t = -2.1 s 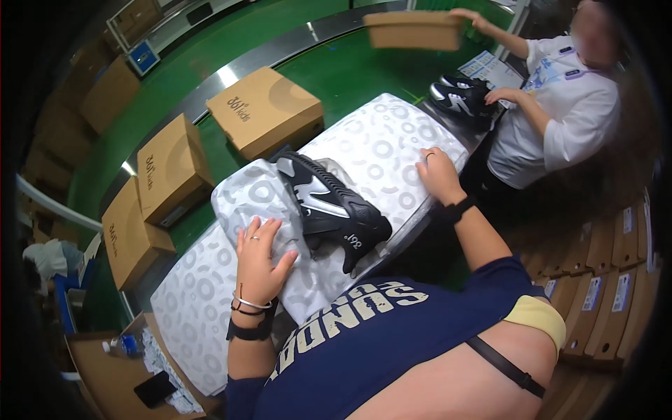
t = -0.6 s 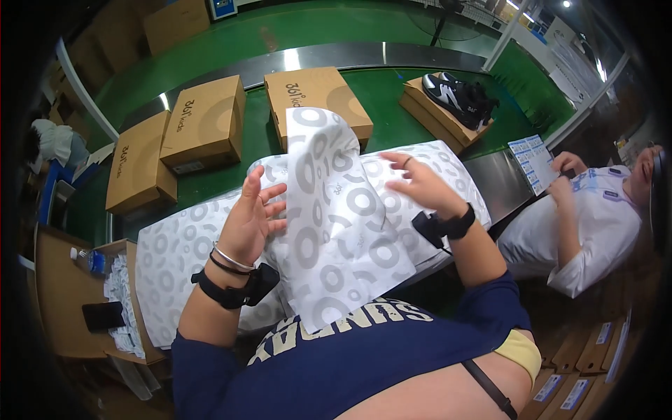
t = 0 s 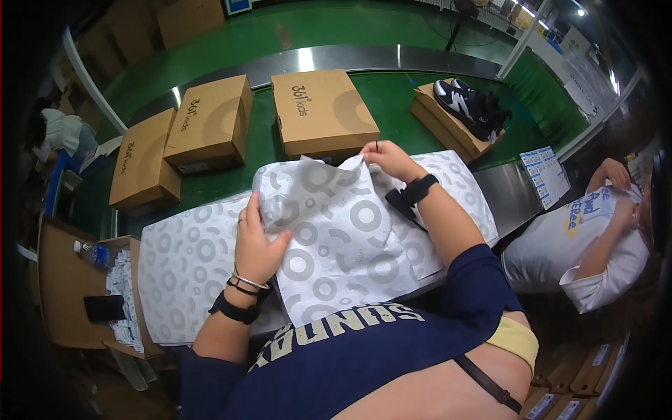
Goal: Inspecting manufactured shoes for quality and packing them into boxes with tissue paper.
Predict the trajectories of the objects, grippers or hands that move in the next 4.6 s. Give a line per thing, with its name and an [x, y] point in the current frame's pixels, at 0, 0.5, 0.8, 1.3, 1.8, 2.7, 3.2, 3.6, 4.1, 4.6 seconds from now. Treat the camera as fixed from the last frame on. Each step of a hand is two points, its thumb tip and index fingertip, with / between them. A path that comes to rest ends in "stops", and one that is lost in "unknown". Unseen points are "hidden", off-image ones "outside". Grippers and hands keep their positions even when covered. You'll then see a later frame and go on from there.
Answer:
patterned tissue sheet wrapping shoes: [331, 236] [350, 212] [364, 227] [361, 234] [346, 226] [370, 105] [365, 136] stops
brown 361 kids shoebox: [323, 111] [316, 104] [320, 100] [333, 111] [356, 120] stops
left hand: [276, 231]/[253, 191] [286, 233]/[261, 194] [290, 231]/[264, 192] [288, 233]/[258, 191] [298, 262]/[279, 217] [275, 144]/[277, 126] [157, 185]/[163, 178] [145, 179]/[156, 176] [153, 144]/[165, 146] [324, 121]/[323, 121]
right hand: [364, 157]/[361, 157] [342, 124]/[328, 107] [340, 126]/[328, 104] [404, 119]/[395, 114] [392, 245]/[390, 209] [346, 188]/[341, 160] [346, 225]/[347, 183] stops

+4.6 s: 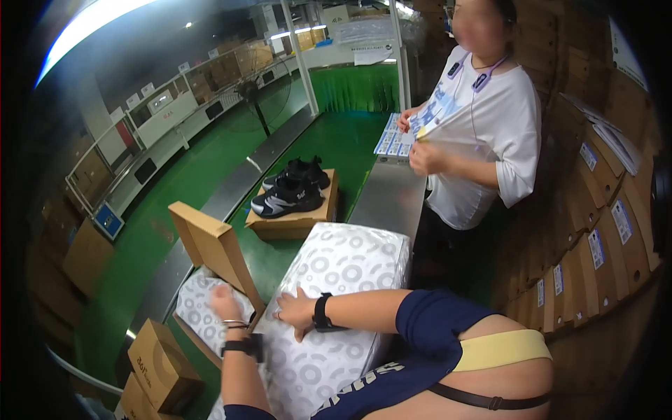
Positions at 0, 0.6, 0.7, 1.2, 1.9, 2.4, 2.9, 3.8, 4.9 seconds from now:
brown 361 kids shoebox: [215, 289] [210, 299] [207, 305] [209, 321] [202, 322] [194, 335] stops
brown 361 kids shoebox: [296, 213] [296, 213] [296, 213] [296, 213] [296, 213] [296, 213] [296, 213] [266, 230] [220, 294]
black and silver sneaker: [288, 199] [288, 199] [288, 199] [288, 199] [288, 199] [288, 199] [288, 199] [288, 199] [229, 318]
small white desiccant packet: [213, 291] [214, 310] [214, 310] hidden hidden hidden hidden hidden hidden
left hand: [223, 291]/[223, 291] [267, 277]/[233, 265] [261, 278]/[226, 266] [224, 376]/[199, 352] [222, 363]/[202, 351] [267, 357]/[242, 346] [269, 354]/[240, 352] [281, 360]/[250, 356] [226, 337]/[206, 331]
right hand: [301, 342]/[274, 316] [300, 342]/[274, 316] [301, 342]/[274, 316] [303, 342]/[273, 316] [302, 340]/[274, 315] [299, 341]/[276, 317] [298, 338]/[278, 314] [296, 217]/[303, 218] [232, 313]/[220, 295]

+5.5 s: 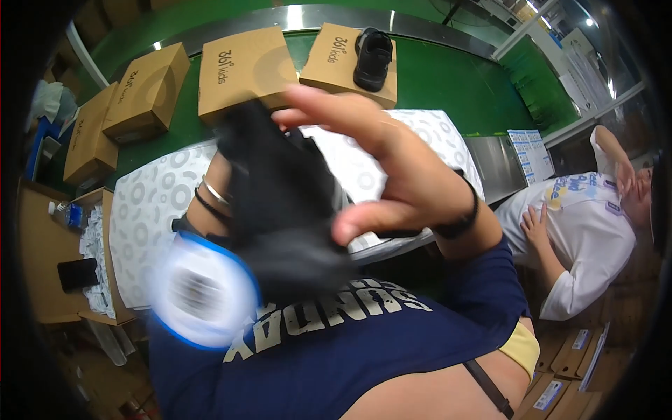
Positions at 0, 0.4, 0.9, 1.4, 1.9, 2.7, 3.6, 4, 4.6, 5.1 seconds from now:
black and silver sneaker: [281, 205] [265, 191] [288, 180] [287, 180] hidden hidden hidden hidden hidden hidden
black and silver sneaker: [372, 59] [372, 59] [372, 59] [372, 59] [372, 59] [365, 58] [347, 176] [347, 176] [347, 176] hidden
patterned tissue sheet wrapping shoes: [341, 173] [341, 173] [341, 173] [181, 214] [321, 157] [311, 163] [294, 185] [287, 184] [292, 209] [307, 181]
left hand: [288, 139]/[299, 143] [156, 223]/[155, 219] [167, 254]/[145, 250] [157, 241]/[142, 232] [305, 177]/[311, 130] [378, 203]/[388, 152] [281, 190]/[280, 151] [277, 184]/[277, 152] [305, 171]/[302, 111] [247, 124]/[253, 101]
right hand: [338, 234]/[305, 99] [258, 155]/[259, 128] [293, 133]/[294, 121] [299, 126]/[310, 100] [385, 118]/[373, 106] [382, 52]/[379, 48] [443, 188]/[454, 179] [443, 187]/[453, 181] [390, 196]/[393, 194] [387, 107]/[392, 93]

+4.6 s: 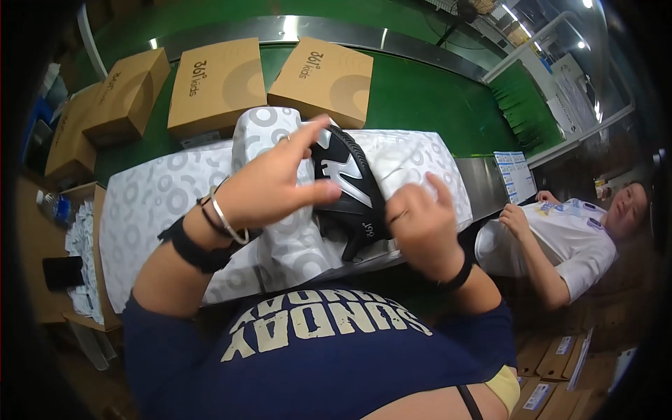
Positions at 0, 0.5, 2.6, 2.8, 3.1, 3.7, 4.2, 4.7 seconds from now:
patterned tissue sheet wrapping shoes: [294, 226] [312, 200] [319, 82] [311, 86] [297, 90] stops
small white desiccant packet: hidden hidden hidden hidden hidden hidden [81, 262] [87, 148]
left hand: [333, 190]/[321, 129] [254, 137]/[260, 113] [285, 79]/[275, 60] [239, 103]/[236, 85] [199, 126]/[199, 106] [87, 266]/[84, 268] [81, 264]/[75, 271] [64, 164]/[66, 159]
right hand: [400, 212]/[402, 210] [388, 127]/[393, 113] [369, 107]/[356, 95] [317, 102]/[324, 86] [336, 154]/[338, 135] [351, 170]/[354, 141] [355, 160]/[356, 139] [354, 151]/[358, 136]

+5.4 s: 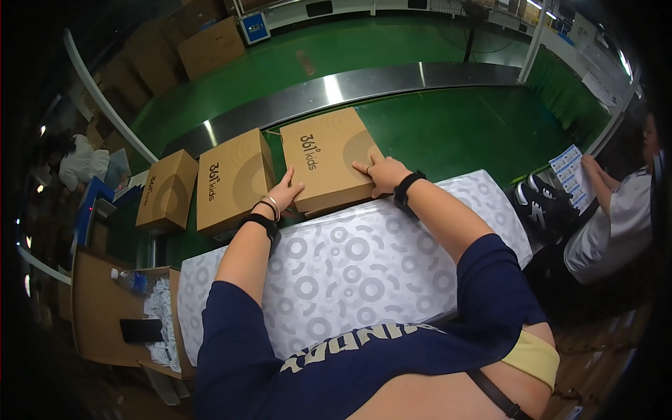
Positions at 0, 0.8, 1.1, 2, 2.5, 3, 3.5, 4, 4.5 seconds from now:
brown 361 kids shoebox: [332, 157] [322, 154] [331, 156] [291, 161] stops
left hand: [304, 178]/[293, 170] [294, 188]/[288, 183] [349, 201]/[339, 183] [389, 223]/[368, 198] [381, 235]/[368, 194] [275, 176]/[288, 165] [242, 169]/[245, 172] [282, 177]/[287, 183] [277, 175]/[285, 182]
right hand: [379, 197]/[354, 163] [448, 273]/[456, 246] [459, 287]/[470, 270] [440, 326]/[448, 316] [402, 358]/[403, 362] [391, 381]/[390, 382] [386, 392]/[388, 393] [447, 406]/[453, 404] [517, 412]/[527, 409]

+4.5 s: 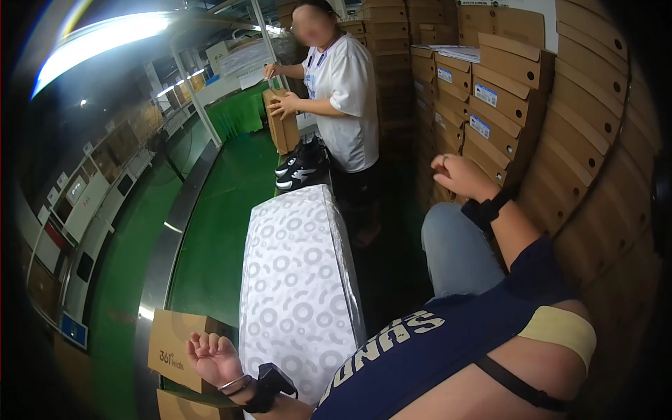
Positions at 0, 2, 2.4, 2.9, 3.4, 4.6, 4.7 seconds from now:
clear plastic wrap of tissue stack: [346, 262] [341, 252] [351, 251] [354, 235] [351, 278] stops
left hand: [186, 338]/[191, 331] [267, 323]/[239, 325] [263, 326]/[234, 330] [265, 329]/[237, 331] [280, 308]/[254, 296] outside outside
right hand: [441, 176]/[440, 168] [328, 231]/[337, 240] [341, 231]/[349, 240] [348, 234]/[354, 243] [321, 248]/[318, 234] [324, 250]/[320, 238] [324, 251]/[320, 239]

